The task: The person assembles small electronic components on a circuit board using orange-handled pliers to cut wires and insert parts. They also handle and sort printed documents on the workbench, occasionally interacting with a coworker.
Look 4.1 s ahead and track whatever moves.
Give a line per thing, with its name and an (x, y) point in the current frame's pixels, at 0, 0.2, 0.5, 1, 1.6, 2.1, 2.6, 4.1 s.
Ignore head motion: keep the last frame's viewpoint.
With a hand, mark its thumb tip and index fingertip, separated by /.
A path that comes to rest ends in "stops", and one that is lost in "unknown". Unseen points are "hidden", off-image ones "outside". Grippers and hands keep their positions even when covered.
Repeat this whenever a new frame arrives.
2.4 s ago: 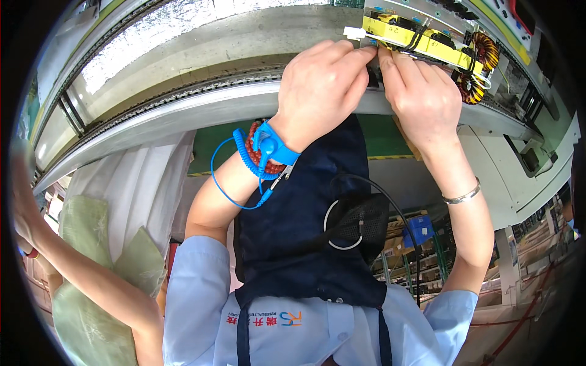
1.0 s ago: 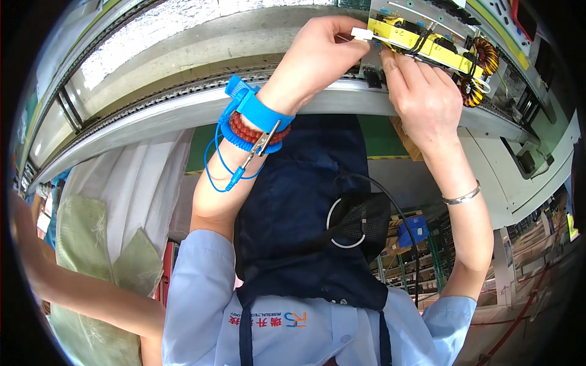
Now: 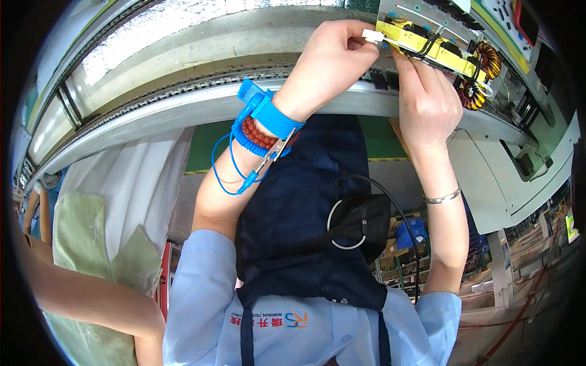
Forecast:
circuit board with yellow transformers and coils: (433, 50) (433, 51) (433, 49) (435, 51) (435, 51) (435, 51) (435, 51) (423, 40)
left hand: (374, 50)/(378, 39) (372, 49)/(379, 38) (369, 48)/(376, 37) (339, 68)/(351, 53) (342, 115)/(373, 98) (358, 116)/(391, 102) (372, 119)/(401, 104) (334, 38)/(342, 15)
right hand: (403, 68)/(401, 58) (403, 67)/(401, 58) (403, 72)/(400, 58) (402, 100)/(400, 82) (434, 144)/(439, 133) (429, 136)/(438, 122) (419, 136)/(425, 121) (457, 156)/(462, 143)

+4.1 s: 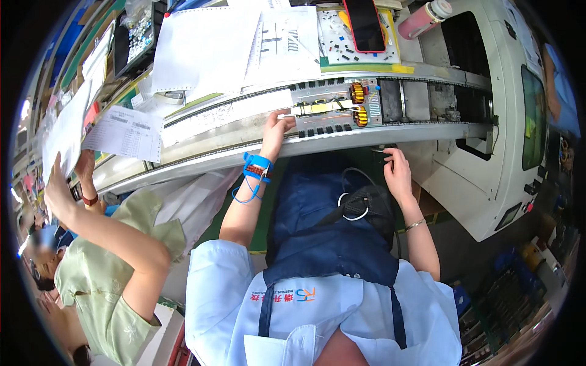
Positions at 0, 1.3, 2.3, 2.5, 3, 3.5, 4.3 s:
circuit board with yellow transformers and coils: (335, 105) (359, 99) (357, 96) (355, 97) (387, 93) (416, 91) (455, 93)
left hand: (284, 123)/(288, 110) (325, 103)/(322, 104) (312, 101)/(314, 104) (304, 95)/(313, 103) (337, 86)/(346, 96) (370, 77)/(378, 96) (440, 79)/(440, 94)
right hand: (390, 165)/(388, 153) (337, 131)/(334, 121) (352, 144)/(350, 128) (376, 171)/(376, 160) (398, 188)/(399, 180) (404, 186)/(404, 179) (407, 171)/(407, 164)

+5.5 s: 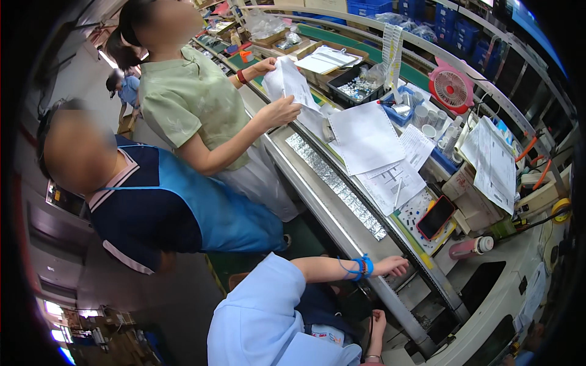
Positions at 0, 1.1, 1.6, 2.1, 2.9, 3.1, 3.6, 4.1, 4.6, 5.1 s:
white pen: (398, 194) (398, 194) (414, 208) (407, 209) hidden hidden hidden hidden hidden hidden
small printed barcode slip: hidden hidden hidden (372, 145) (380, 162) (388, 159) (367, 202) (369, 174) (347, 153) (351, 150)
small printed barcode slip: hidden hidden hidden hidden (377, 160) (388, 158) (370, 199) (361, 191) (343, 158) (345, 154)
left hand: (406, 260)/(407, 267) (364, 183)/(373, 162) (355, 173)/(360, 171) (364, 182)/(368, 177) (361, 153)/(360, 150) (362, 162)/(370, 159) (336, 178)/(330, 166) (351, 177)/(356, 173) (315, 139)/(320, 139) (321, 134)/(324, 136)
right hand: (372, 317)/(373, 312) (392, 223)/(399, 221) (403, 214)/(406, 221) (389, 237)/(391, 235) (381, 248)/(382, 245) (397, 216)/(391, 212) (386, 221)/(390, 221) (407, 191)/(421, 184) (370, 183)/(373, 182) (370, 176)/(373, 177)

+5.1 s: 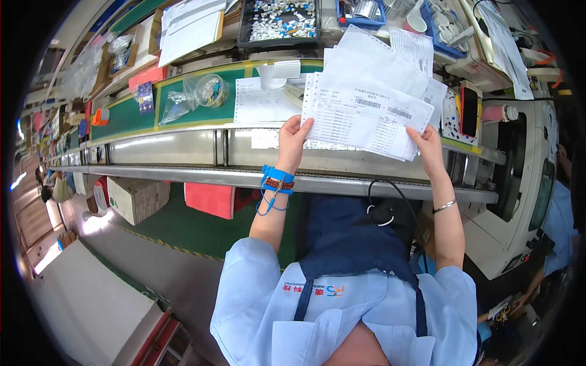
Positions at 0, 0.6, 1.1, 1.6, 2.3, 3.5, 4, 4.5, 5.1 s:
small printed barcode slip: (371, 117) (406, 115) (409, 119) (398, 126) (395, 131) (400, 132) (395, 136) (404, 135) hidden
small printed barcode slip: (362, 122) (336, 113) (312, 102) (346, 108) (350, 110) (355, 114) (352, 110) (379, 121) (380, 120)
left hand: (311, 121)/(313, 117) (306, 116)/(303, 121) (305, 120)/(304, 109) (353, 146)/(355, 144) (342, 146)/(343, 141) (350, 151)/(351, 146) (344, 140)/(347, 140) (373, 152)/(374, 152) (372, 151)/(370, 154)
right hand: (409, 129)/(408, 123) (436, 129)/(435, 127) (427, 150)/(428, 143) (406, 159)/(409, 151) (399, 160)/(401, 151) (408, 158)/(407, 153) (394, 154)/(396, 143) (396, 149)/(390, 141) (382, 143)/(382, 137)

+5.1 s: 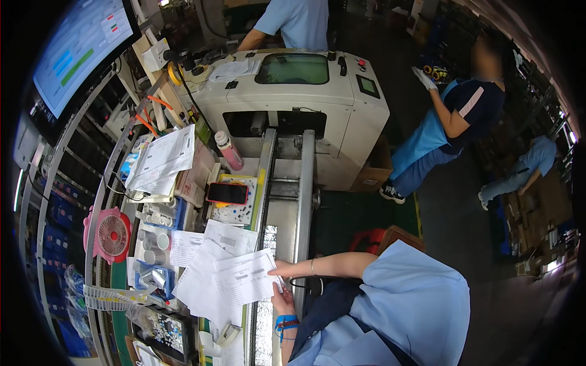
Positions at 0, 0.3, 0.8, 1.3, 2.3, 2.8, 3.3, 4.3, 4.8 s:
small printed barcode slip: (247, 277) (248, 278) (256, 274) (272, 274) (177, 340) stops
large creased printed form: (203, 282) (203, 282) (203, 282) (203, 282) (203, 282) (203, 282) (203, 282) (214, 282) (251, 283)
left hand: (274, 282)/(278, 283) (259, 291)/(260, 288) (239, 303)/(237, 295) (263, 301)/(256, 296) (187, 352)/(186, 352) (188, 354)/(194, 349) (239, 329)/(232, 328) (222, 313)/(214, 318) (271, 331)/(266, 327)
right hand: (268, 274)/(266, 269) (270, 272)/(267, 268) (277, 260)/(274, 259) (286, 248)/(283, 247) (271, 259)/(268, 262) (273, 257)/(271, 259) (275, 256)/(273, 257) (269, 267)/(266, 267) (254, 236)/(253, 245)

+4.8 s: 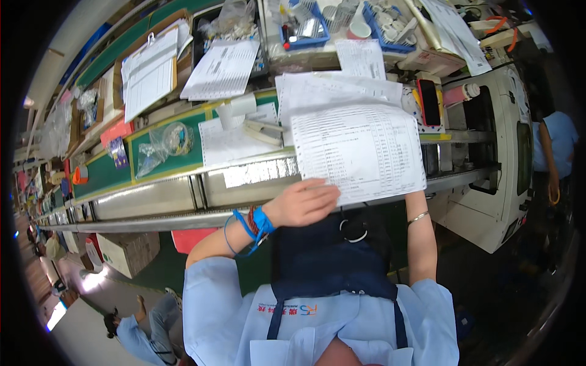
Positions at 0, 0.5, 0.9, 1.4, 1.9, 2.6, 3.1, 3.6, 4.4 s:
large creased printed form: (359, 154) (329, 143) (327, 142) (351, 161) (387, 178) (409, 165) (394, 155) (392, 158) (390, 159)
large printed barcode form: (337, 90) (337, 90) (337, 90) (337, 90) (337, 90) (317, 74) (273, 93) (266, 93) (242, 86)
left hand: (322, 204)/(329, 200) (303, 193)/(297, 172) (296, 164)/(283, 154) (303, 179)/(306, 168) (326, 144)/(338, 130) (301, 97)/(300, 92) (252, 116)/(252, 103) (243, 114)/(243, 102) (211, 100)/(210, 96)
right hand: (409, 146)/(391, 142) (370, 150)/(368, 144) (371, 150)/(369, 144) (407, 172)/(404, 162) (417, 189)/(420, 176) (430, 187)/(430, 179) (420, 175)/(419, 167) (418, 179)/(417, 172) (415, 179)/(414, 171)

